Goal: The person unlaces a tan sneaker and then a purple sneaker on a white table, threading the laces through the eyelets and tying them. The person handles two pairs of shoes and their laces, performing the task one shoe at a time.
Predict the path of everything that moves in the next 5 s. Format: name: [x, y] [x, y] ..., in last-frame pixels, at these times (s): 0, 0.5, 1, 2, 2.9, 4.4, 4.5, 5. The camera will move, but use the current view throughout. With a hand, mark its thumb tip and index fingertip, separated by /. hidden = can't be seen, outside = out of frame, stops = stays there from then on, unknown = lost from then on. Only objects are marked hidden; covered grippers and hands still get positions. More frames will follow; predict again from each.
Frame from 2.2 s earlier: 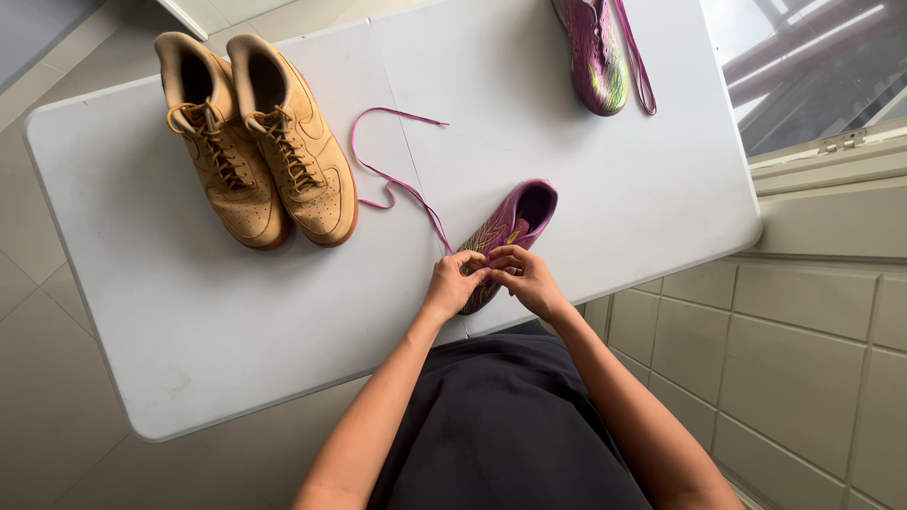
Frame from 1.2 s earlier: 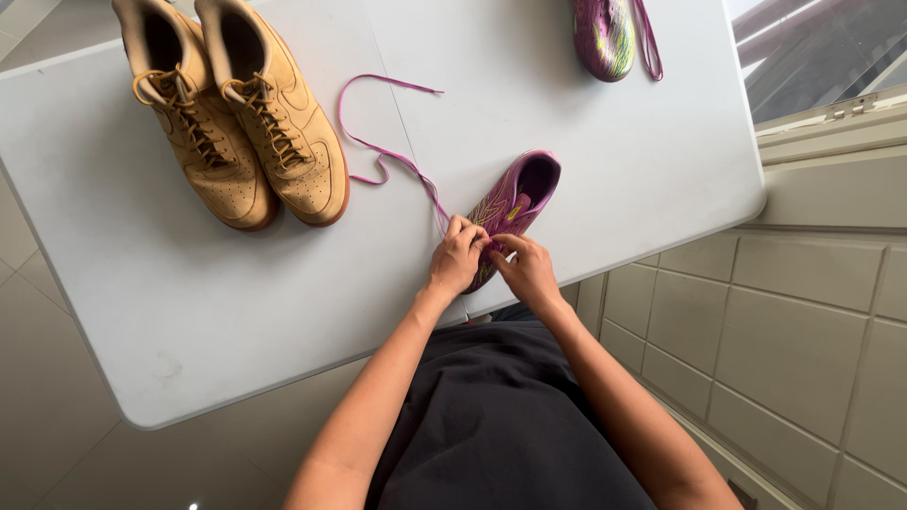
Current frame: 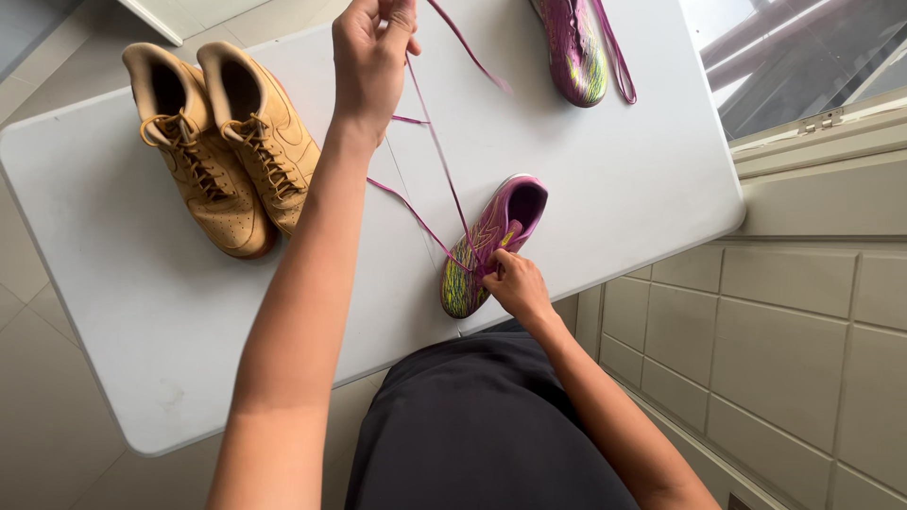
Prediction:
purple sneaker with green toe: [495, 241] [489, 238] [489, 244] [471, 268] [476, 273] [483, 261] [477, 260] [484, 258]
purple shoelace: [453, 195] [433, 191] [434, 197] [419, 199] hidden [467, 299] [454, 287] [448, 260]
left hand: outside/[408, 31] [416, 191]/[393, 200] [443, 228]/[438, 225] [434, 251]/[433, 221] [478, 303]/[462, 273] [271, 333]/[276, 342] [120, 377]/[144, 387] [495, 290]/[492, 285]
right hand: [492, 278]/[496, 270] [502, 269]/[496, 262] [498, 275]/[494, 266] [472, 277]/[464, 276] unknown

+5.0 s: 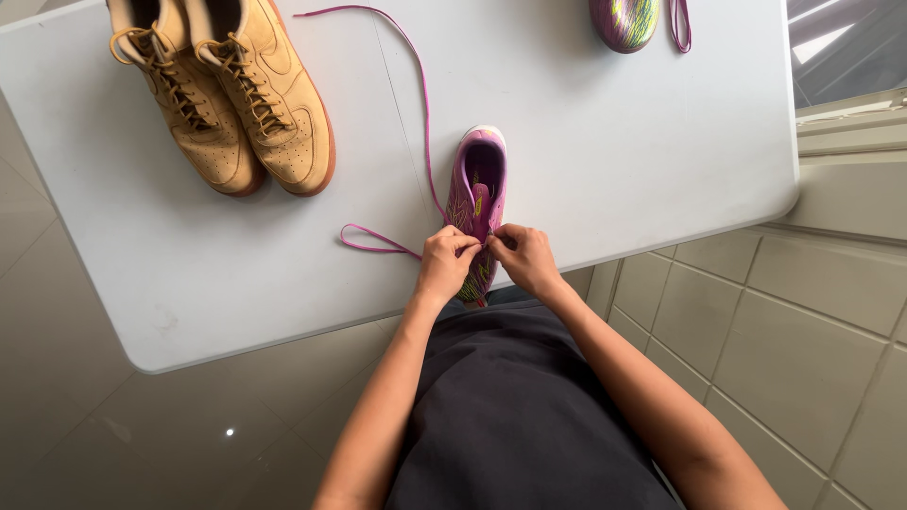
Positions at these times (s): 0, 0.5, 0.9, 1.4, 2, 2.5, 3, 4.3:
purple sneaker with green toe: [476, 210] [473, 210] [482, 204] [477, 212] [489, 208] stops
purple shoelace: [437, 207] [435, 210] [440, 201] [430, 202] [521, 231] [451, 196] [458, 196] [457, 215]
left hand: [480, 244]/[478, 239] [479, 244]/[478, 241] [475, 239]/[471, 231] [467, 228]/[466, 224] [468, 232]/[468, 225] [483, 217]/[494, 206] [477, 216]/[485, 216] [396, 213]/[394, 193]
right hand: [490, 237]/[493, 238] [488, 247]/[489, 241] [535, 217]/[530, 222] [542, 222]/[542, 202] [677, 150]/[669, 164] [534, 209]/[524, 203] [503, 224]/[505, 219] [496, 228]/[496, 221]

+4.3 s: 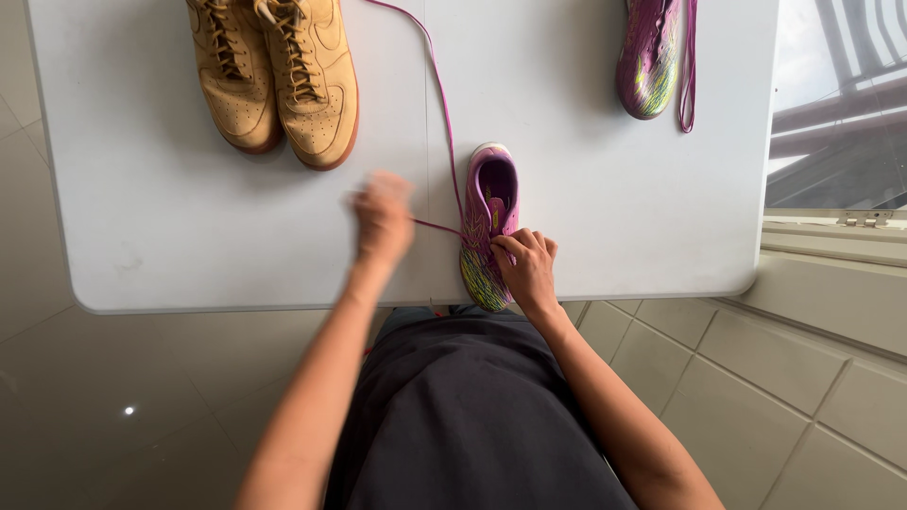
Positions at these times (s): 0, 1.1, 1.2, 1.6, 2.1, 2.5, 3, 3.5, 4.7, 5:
purple shoelace: [459, 227] [450, 222] [448, 220] [443, 210] [447, 212] [445, 225] [428, 256] [412, 222] [430, 240] [433, 238]
left hand: [400, 212]/[405, 192] [442, 226]/[436, 231] [431, 228]/[423, 232] [448, 223]/[437, 221] [458, 228]/[459, 240] [455, 248]/[441, 254] [368, 157]/[375, 153] [472, 221]/[475, 222] [510, 249]/[506, 206] [514, 247]/[503, 212]
right hand: [493, 247]/[494, 241] [488, 249]/[489, 236] [488, 248]/[489, 236] [485, 250]/[486, 240] [475, 279]/[475, 276] [463, 301]/[462, 292] [484, 351]/[504, 350] [533, 249]/[540, 241] [519, 250]/[516, 247] [556, 235]/[554, 232]

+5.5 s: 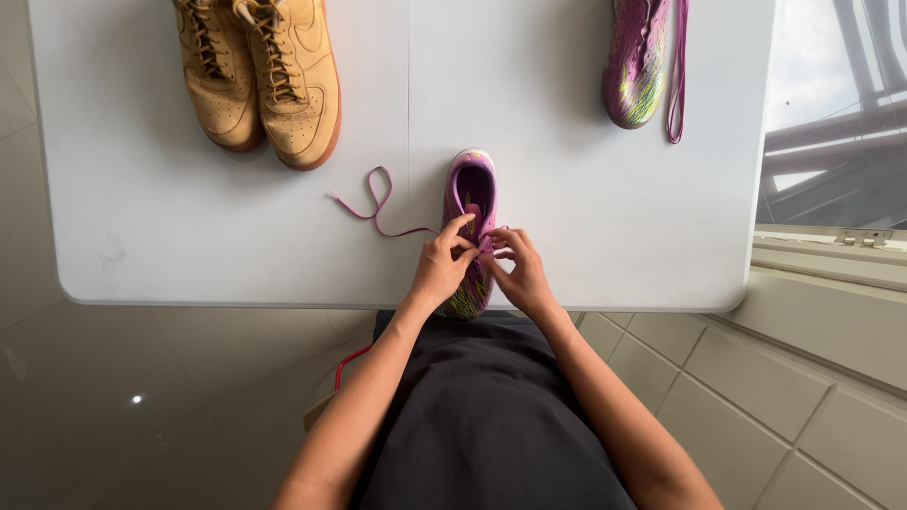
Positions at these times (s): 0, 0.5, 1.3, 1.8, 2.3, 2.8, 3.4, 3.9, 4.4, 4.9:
purple shoelace: [397, 234] [491, 246] [492, 244] [497, 238] [484, 240] [475, 222] [476, 221] [476, 218] [478, 222] [485, 223]
left hand: [476, 251]/[472, 214] [476, 252]/[473, 216] [467, 241]/[460, 227] [468, 227]/[470, 192] [464, 223]/[465, 214] [466, 224]/[464, 215] stops
right hand: [493, 255]/[493, 239] [564, 214]/[565, 210] [569, 222]/[560, 228] [553, 246]/[556, 236] [629, 224]/[626, 225] [466, 239]/[467, 233] [462, 237]/[464, 234] [461, 239]/[462, 232] [454, 241]/[459, 231] [460, 242]/[464, 237]

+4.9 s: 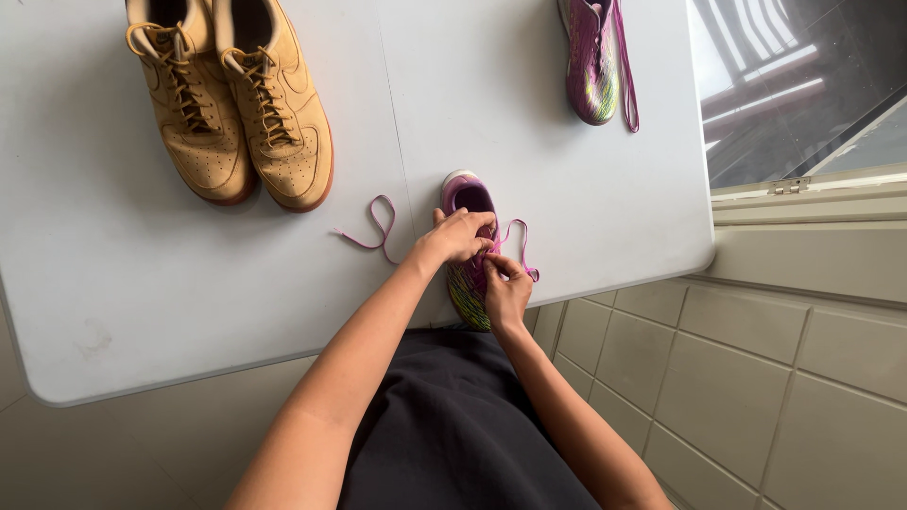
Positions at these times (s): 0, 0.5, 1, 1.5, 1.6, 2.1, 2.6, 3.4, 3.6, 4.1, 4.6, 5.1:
purple shoelace: [506, 238] [508, 239] [500, 242] [508, 238] [510, 238] [513, 247] [493, 255] [385, 246] [387, 246] [405, 225] [409, 224] [365, 215]
left hand: [490, 247]/[487, 232] [493, 247]/[490, 232] [490, 248]/[484, 230] [492, 251]/[482, 224] [491, 250]/[484, 224] [491, 249]/[480, 221] [462, 249]/[472, 237] [454, 250]/[463, 243] [463, 258]/[452, 247] [361, 196]/[356, 194] [381, 206]/[381, 208] [429, 240]/[432, 223]
right hand: [487, 260]/[488, 255] [489, 255]/[493, 252] [474, 265]/[474, 256] [478, 270]/[486, 261] [480, 270]/[485, 264] [471, 268]/[471, 256] [530, 224]/[524, 218] [473, 262]/[471, 253] stops

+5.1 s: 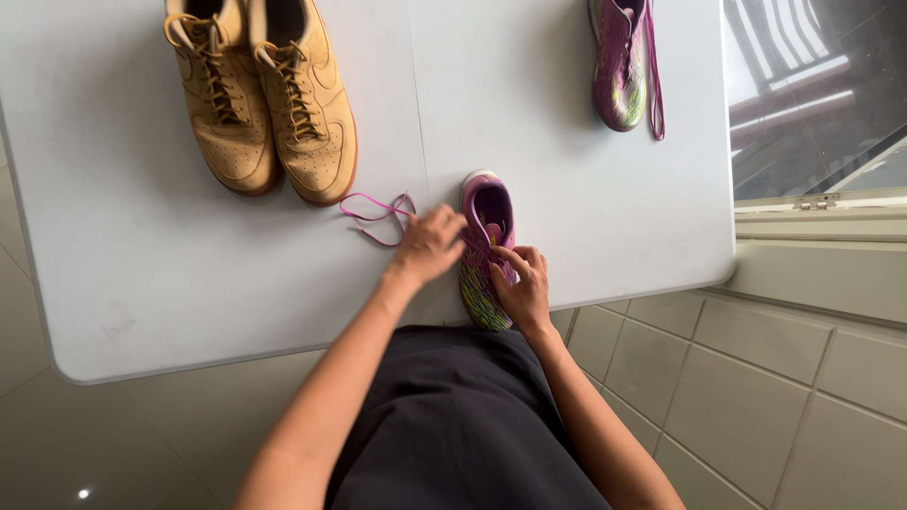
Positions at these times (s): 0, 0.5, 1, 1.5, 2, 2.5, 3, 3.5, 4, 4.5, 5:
purple sneaker with green toe: [488, 251] [496, 247] [492, 248] [492, 248] [492, 248] [492, 248] [499, 260] [500, 259] [504, 255] [499, 234] [492, 234]
purple shoelace: [391, 211] [409, 213] [410, 223] [480, 317] [496, 326] [496, 218] [448, 236] [442, 239] [456, 240] [556, 239] [556, 238]
left hand: [452, 240]/[457, 223] [432, 241]/[409, 251] [400, 234]/[402, 247] [461, 281]/[477, 293] [422, 261]/[448, 252] [500, 227]/[505, 229] [502, 244]/[504, 237] [523, 258]/[524, 257] [535, 253]/[539, 239] [543, 256]/[540, 237] [543, 265]/[542, 247]
right hand: [494, 268]/[495, 248] [470, 272]/[474, 255] [453, 318]/[453, 315] [486, 358]/[491, 362] [557, 368]/[564, 374] [592, 267]/[591, 255] [529, 251]/[541, 250] [540, 248]/[538, 250] [551, 259]/[548, 249] [664, 179]/[661, 160] [619, 208]/[611, 213]

